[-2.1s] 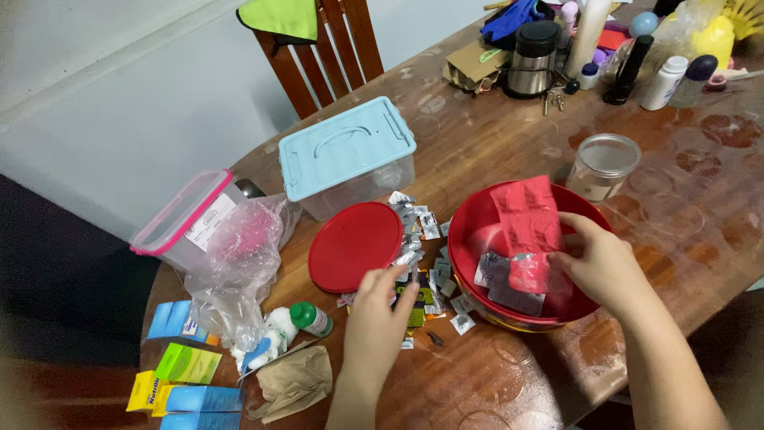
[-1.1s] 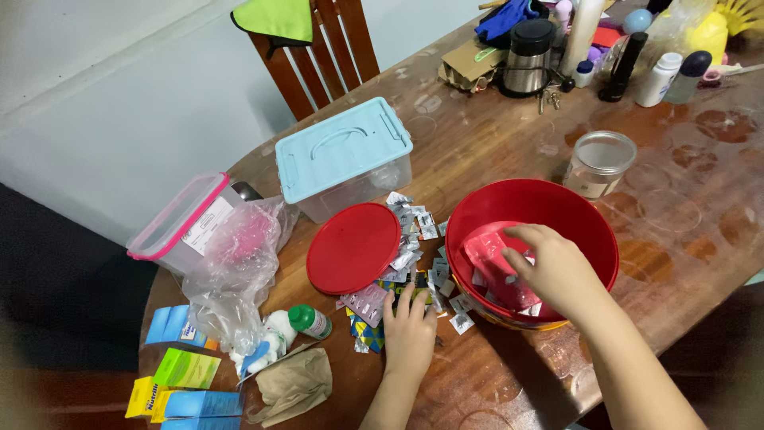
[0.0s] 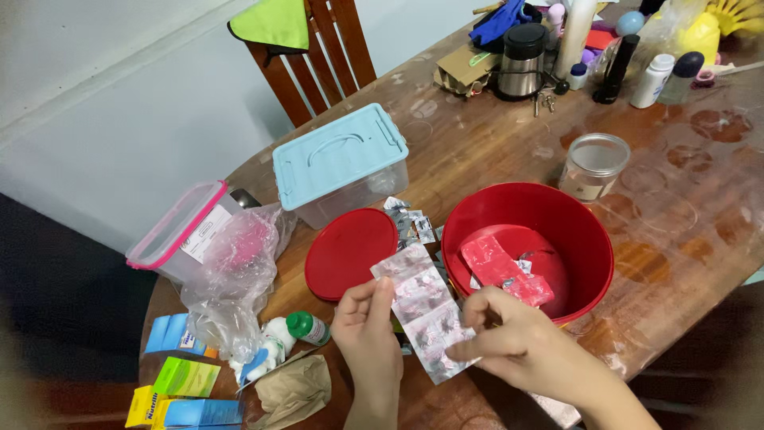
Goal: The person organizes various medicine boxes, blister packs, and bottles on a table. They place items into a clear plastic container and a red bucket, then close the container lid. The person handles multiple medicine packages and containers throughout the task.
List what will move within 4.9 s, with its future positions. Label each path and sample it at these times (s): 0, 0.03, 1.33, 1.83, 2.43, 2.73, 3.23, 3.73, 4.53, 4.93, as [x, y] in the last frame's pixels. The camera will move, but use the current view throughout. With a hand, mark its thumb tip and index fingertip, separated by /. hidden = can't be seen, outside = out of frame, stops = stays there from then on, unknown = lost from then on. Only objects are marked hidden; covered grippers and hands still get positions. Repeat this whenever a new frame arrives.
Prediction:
long silver foil tablet strip: [424, 313] [422, 313] [399, 331] [406, 322] [496, 206] [485, 194] [482, 193] [482, 197] [489, 205] [490, 205]
left hand: [383, 285]/[383, 285] [381, 283]/[382, 284] [390, 276]/[419, 269] [380, 259]/[404, 268] [448, 231]/[443, 213] [429, 229]/[419, 207] [425, 230]/[410, 208] [426, 235]/[413, 213] [430, 243]/[414, 220] [430, 243]/[416, 220]
right hand: [470, 365]/[454, 354] [470, 368]/[454, 359] [491, 355]/[498, 333] [464, 341]/[469, 343] [565, 217]/[570, 200] [569, 193]/[573, 175] [570, 194]/[578, 171] [570, 198]/[578, 175] [577, 203]/[586, 178] [579, 203]/[589, 179]

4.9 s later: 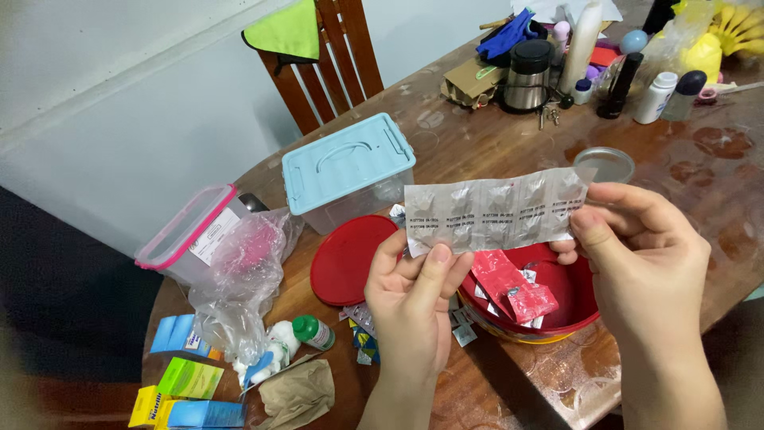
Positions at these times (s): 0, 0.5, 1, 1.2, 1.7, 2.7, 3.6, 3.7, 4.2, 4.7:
long silver foil tablet strip: [497, 214] [500, 212] [501, 223] [494, 218] [484, 232] [414, 270] outside outside outside outside
blister pack of pink capsules: [359, 318] [359, 318] [359, 318] [359, 318] [359, 318] [359, 318] [359, 318] [359, 318] [374, 307] [385, 313]
left hand: [437, 250]/[423, 227] [438, 250]/[424, 227] [426, 237]/[413, 207] [454, 253]/[466, 230] [437, 244]/[451, 235] [387, 283]/[390, 273] outside outside/[257, 427] [385, 327]/[379, 313] [352, 323]/[357, 311]
right hand: [584, 215]/[593, 191] [591, 213]/[598, 189] [579, 233]/[589, 214] [544, 266]/[553, 261] [518, 292]/[528, 288] [442, 315]/[437, 310] [365, 316]/[354, 304] [397, 297]/[386, 282] [418, 305]/[414, 297] [435, 298]/[429, 280]

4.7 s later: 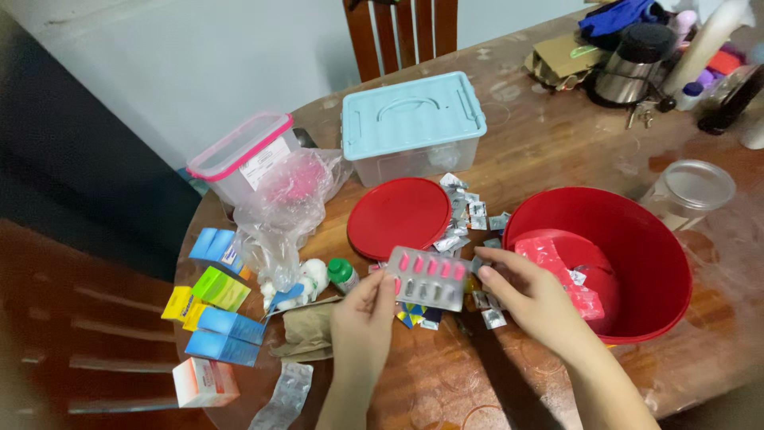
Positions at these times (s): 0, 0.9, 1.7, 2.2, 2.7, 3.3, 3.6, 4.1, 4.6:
blister pack of pink capsules: [426, 278] [539, 243] [600, 248] [590, 247] [529, 296] [535, 321] [541, 319] [582, 234] [560, 247]
left hand: [391, 280]/[397, 270] [497, 256]/[524, 249] [532, 284]/[539, 234] [531, 295]/[528, 247] [479, 301]/[450, 242] [477, 332]/[438, 276] [485, 335]/[446, 276] [417, 253]/[397, 221] [426, 307]/[421, 292]
right hand: [484, 275]/[479, 256] [578, 302]/[587, 295] [596, 304]/[625, 291] [582, 311]/[586, 278] [596, 328]/[580, 312] [606, 347]/[596, 318] [610, 346]/[600, 319] [613, 235]/[617, 233] [596, 249]/[604, 258]

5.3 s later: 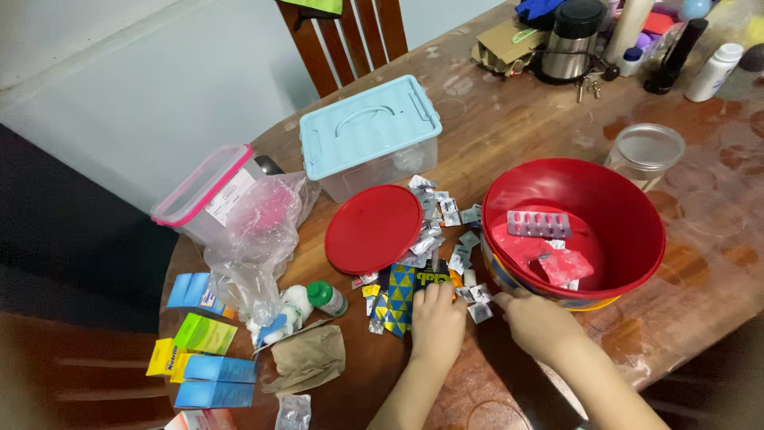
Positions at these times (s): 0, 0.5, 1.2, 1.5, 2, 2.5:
small silver foil pill packet: hidden hidden [464, 283] [453, 237] [435, 220] [426, 223]
small foil packet with black print: [480, 312] [479, 308] hidden hidden hidden [489, 237]
left hand: [460, 309]/[460, 306] [463, 300]/[463, 286] [447, 290]/[451, 281] [440, 247]/[443, 243] [431, 243]/[432, 242] [426, 245]/[437, 249]
right hand: [514, 315]/[502, 300] [490, 316]/[490, 307] [483, 303]/[486, 291] [485, 306]/[484, 296] [469, 292]/[459, 274] [505, 243]/[486, 233]

